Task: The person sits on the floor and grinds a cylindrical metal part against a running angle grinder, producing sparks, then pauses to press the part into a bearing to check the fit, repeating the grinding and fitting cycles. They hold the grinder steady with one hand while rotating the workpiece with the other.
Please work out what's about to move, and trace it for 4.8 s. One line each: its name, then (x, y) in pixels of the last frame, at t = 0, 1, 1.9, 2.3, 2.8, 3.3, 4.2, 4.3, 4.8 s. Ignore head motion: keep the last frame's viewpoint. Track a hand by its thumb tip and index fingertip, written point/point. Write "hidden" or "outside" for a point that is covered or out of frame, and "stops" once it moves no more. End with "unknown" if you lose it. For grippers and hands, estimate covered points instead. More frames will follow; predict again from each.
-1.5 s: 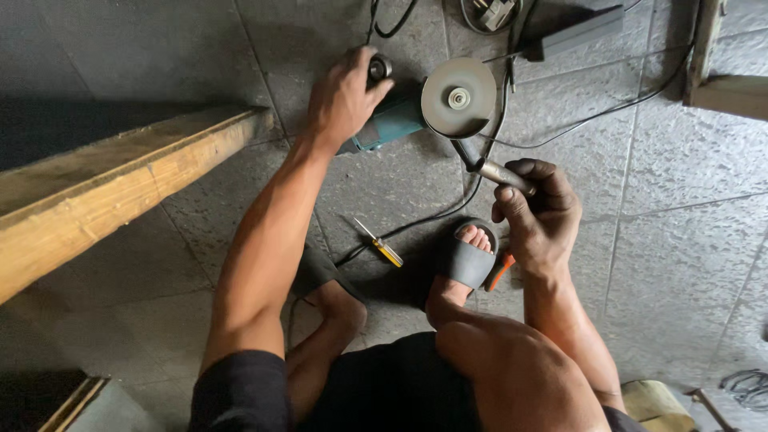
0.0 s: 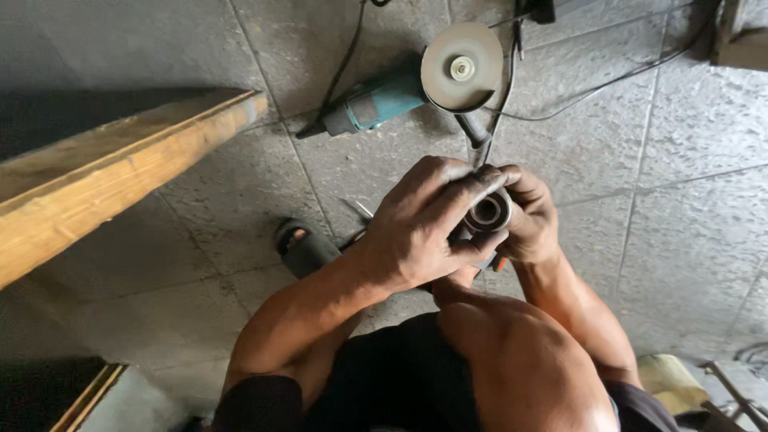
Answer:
cylindrical metal sleeve: hidden (341, 51) outside outside outside outside outside outside hidden
steel ball bearing: (487, 211) (362, 149) (365, 116) (371, 93) (401, 96) (503, 100) outside outside outside
left hand: (495, 234)/(495, 175) (245, 62)/outside outside outside outside outside unknown
right hand: (500, 205)/(492, 183) (330, 71)/(356, 13) outside outside outside outside outside outside unknown

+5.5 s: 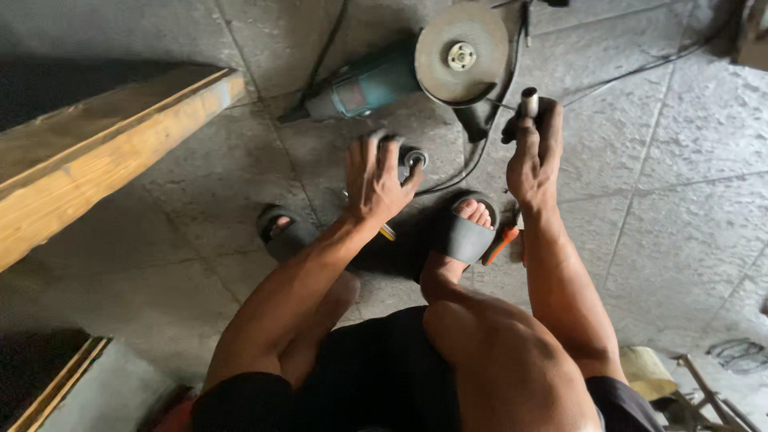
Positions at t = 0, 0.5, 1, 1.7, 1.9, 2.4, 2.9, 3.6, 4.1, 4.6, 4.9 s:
cylindrical metal sleeve: (529, 104) (493, 135) (502, 139) (516, 69) (501, 63) (475, 63) (455, 72) (452, 83) (452, 80) (471, 64) (488, 52)
left hand: (416, 163)/(397, 139) (330, 126)/(296, 90) (308, 126)/(309, 94) (401, 93)/(374, 26) (389, 85)/(356, 19) (375, 88)/(339, 14) (357, 94)/(320, 24) (361, 105)/(327, 41) (362, 100)/(327, 38) (371, 89)/(335, 18) (384, 82)/(351, 7)
right hand: (527, 117)/(524, 107) (460, 137)/(482, 126) (470, 141)/(492, 130) (524, 81)/(519, 66) (500, 81)/(510, 60) (477, 69)/(487, 58) (464, 63)/(467, 77) (453, 95)/(460, 79) (461, 74)/(469, 65) (473, 68)/(487, 59) (491, 50)/(503, 52)

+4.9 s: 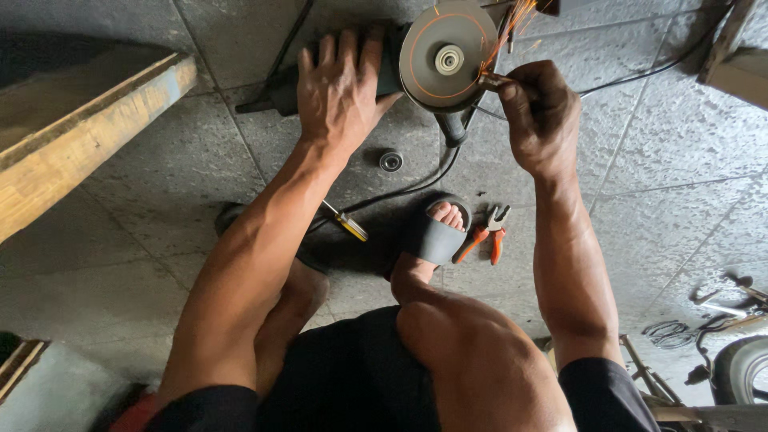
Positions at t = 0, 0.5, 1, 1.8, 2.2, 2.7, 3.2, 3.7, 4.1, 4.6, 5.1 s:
cylindrical metal sleeve: (500, 84) (516, 86) (526, 81) (537, 81) (538, 78) (531, 92) (518, 100) (509, 99) (508, 93) (507, 96) (493, 96)
left hand: (395, 97)/(373, 26) (418, 97)/(402, 31) (425, 96)/(408, 32) (431, 93)/(416, 26) (429, 95)/(414, 26) (424, 103)/(405, 40) (416, 109)/(398, 50) (414, 107)/(398, 47) (410, 104)/(391, 47) (401, 106)/(378, 48) (393, 104)/(367, 54)
right hand: (505, 83)/(514, 85) (530, 77)/(524, 96) (542, 72)/(532, 88) (536, 86)/(545, 78) (529, 89)/(547, 81) (518, 102)/(537, 95) (521, 105)/(527, 93) (527, 91)/(520, 101) (525, 81)/(512, 112) (500, 107)/(517, 101) (496, 104)/(502, 92)

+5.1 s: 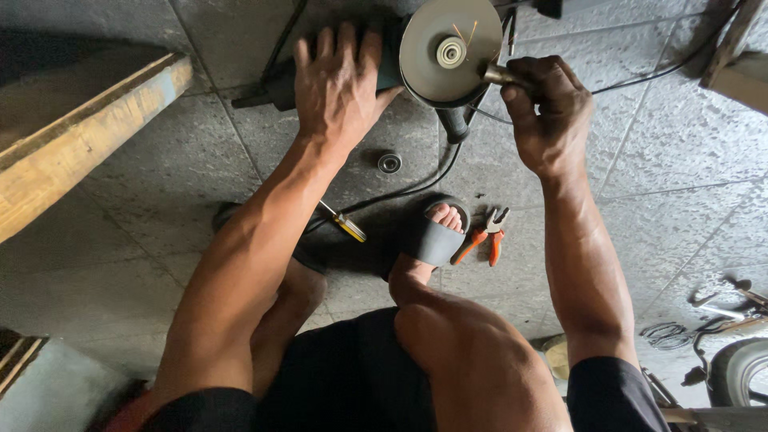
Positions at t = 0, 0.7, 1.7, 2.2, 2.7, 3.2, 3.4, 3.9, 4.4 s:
cylindrical metal sleeve: (506, 78) (508, 70) (514, 53) (515, 57) (516, 50) (515, 48) (524, 49) (511, 49) (519, 46)
left hand: (396, 89)/(370, 32) (392, 86)/(366, 23) (403, 85)/(380, 19) (402, 81)/(381, 6) (402, 77)/(382, 1) (399, 76)/(375, 2) (399, 74)/(375, 2) (400, 74)/outside (400, 69)/outside
right hand: (509, 87)/(516, 74) (515, 72)/(525, 63) (526, 47)/(538, 48) (529, 48)/(533, 47) (536, 21)/(531, 57) (520, 55)/(535, 49) (513, 65)/(539, 48) (528, 43)/(531, 43) (530, 43)/(537, 39)

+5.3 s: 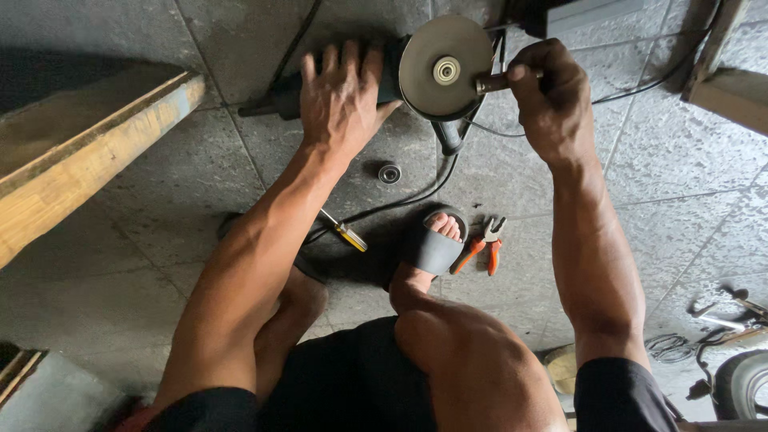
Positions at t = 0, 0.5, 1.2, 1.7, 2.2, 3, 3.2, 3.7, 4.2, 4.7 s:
cylindrical metal sleeve: (498, 83) (496, 79) (554, 117) (482, 100) (472, 97) (468, 98) (484, 105) (488, 115) stops
left hand: (395, 105)/(372, 42) (396, 105)/(374, 38) (370, 109)/(336, 85) (372, 112)/(337, 69) (378, 114)/(354, 52) (336, 136)/(309, 74) (340, 136)/(316, 75) (348, 140)/(330, 77) (351, 142)/(328, 82) (353, 144)/(322, 101)
right hand: (511, 69)/(516, 72) (505, 72)/(508, 71) (554, 55)/(555, 39) (481, 85)/(492, 53) (489, 86)/(496, 97) (482, 98)/(492, 108) (477, 122)/(500, 110) (498, 127)/(498, 121) (500, 126)/(505, 116) (510, 97)/(505, 136)

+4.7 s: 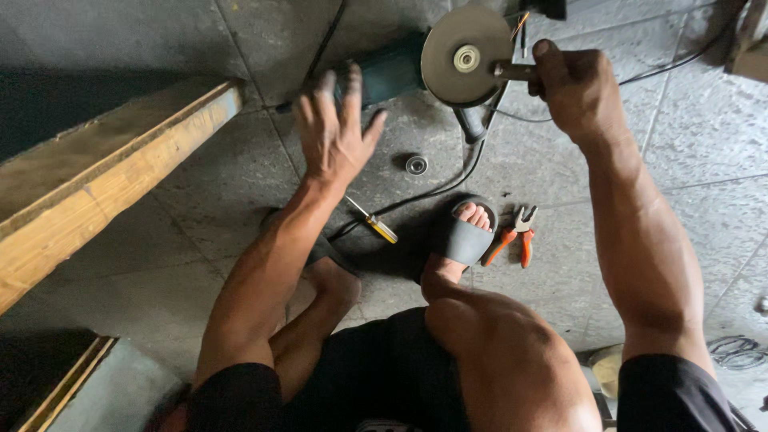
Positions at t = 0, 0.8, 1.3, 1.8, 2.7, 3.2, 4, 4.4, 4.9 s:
cylindrical metal sleeve: (516, 72) (515, 91) (462, 191) (463, 208) hidden hidden hidden hidden (548, 184)
steel ball bearing: (416, 164) (418, 159) (426, 179) (431, 196) (493, 239) (513, 240) (538, 236) (553, 232) (415, 151)
left hand: (383, 115)/(352, 70) (426, 156)/(426, 152) (416, 185)/(431, 162) (426, 213)/(435, 179) (501, 253)/(492, 207) (522, 252)/(507, 211) (540, 246)/(537, 204) (566, 247)/(551, 198) (426, 165)/(409, 134)
right hand: (541, 46)/(538, 92) (519, 107)/(528, 88) (465, 204)/(471, 185) (463, 222)/(471, 202) (497, 218)/(492, 209) (515, 209)/(510, 212) (534, 212)/(528, 207) (557, 206)/(551, 194) (557, 196)/(552, 171)

